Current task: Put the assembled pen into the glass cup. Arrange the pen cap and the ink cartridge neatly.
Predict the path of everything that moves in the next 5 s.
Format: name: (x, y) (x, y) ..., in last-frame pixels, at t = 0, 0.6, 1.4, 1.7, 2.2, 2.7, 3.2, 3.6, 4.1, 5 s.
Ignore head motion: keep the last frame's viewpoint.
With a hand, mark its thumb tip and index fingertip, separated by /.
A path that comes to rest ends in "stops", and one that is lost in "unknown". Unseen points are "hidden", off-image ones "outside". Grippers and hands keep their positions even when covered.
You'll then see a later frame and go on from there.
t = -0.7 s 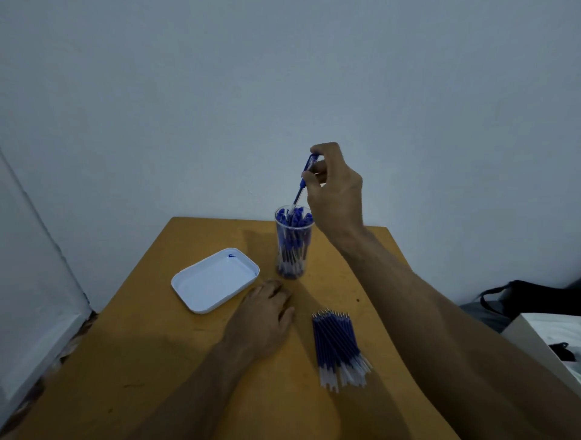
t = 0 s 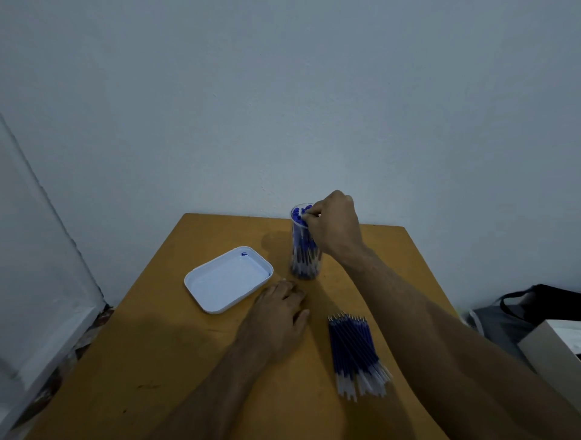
clear cup of blue pens: (305, 243) (305, 243) (334, 221) (346, 209) stops
white rectangular tray: (229, 279) (229, 279) (229, 279) (229, 279) (229, 279) (229, 279) (226, 279) (234, 275) (293, 242) (297, 225)
left hand: (308, 305)/(304, 286) (302, 254)/(289, 223) (332, 213)/(314, 190) (345, 199)/(330, 178) (344, 199)/(330, 177) (310, 234)/(301, 206) (218, 297)/(186, 280) (225, 298)/(205, 281) (282, 252)/(265, 234) (286, 241)/(275, 223)
right hand: (308, 211)/(309, 214) (315, 232)/(340, 208) (342, 217)/(362, 193) (354, 202)/(372, 183) (353, 200)/(370, 182) (330, 238)/(337, 225) (236, 290)/(248, 264) (243, 289)/(261, 269) (297, 253)/(316, 247) (307, 240)/(324, 222)

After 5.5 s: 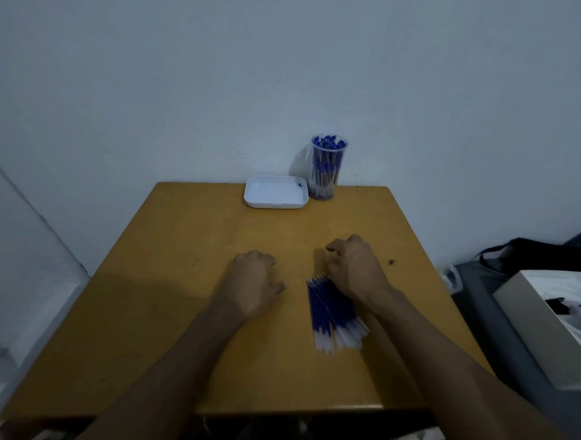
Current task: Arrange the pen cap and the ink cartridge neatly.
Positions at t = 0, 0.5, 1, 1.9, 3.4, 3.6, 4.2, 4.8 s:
bunch of blue ink cartridges: (333, 314) (330, 307) (328, 307) (315, 298) (275, 235) stops
left hand: (288, 279)/(273, 254) (334, 366)/(319, 297) (333, 354)/(319, 296) (321, 342)/(310, 288) (273, 252)/(266, 221) (272, 253)/(264, 220) stops
right hand: (332, 255)/(329, 245) (359, 319)/(357, 329) (346, 360)/(347, 304) (328, 337)/(322, 298) (277, 251)/(282, 225) stops

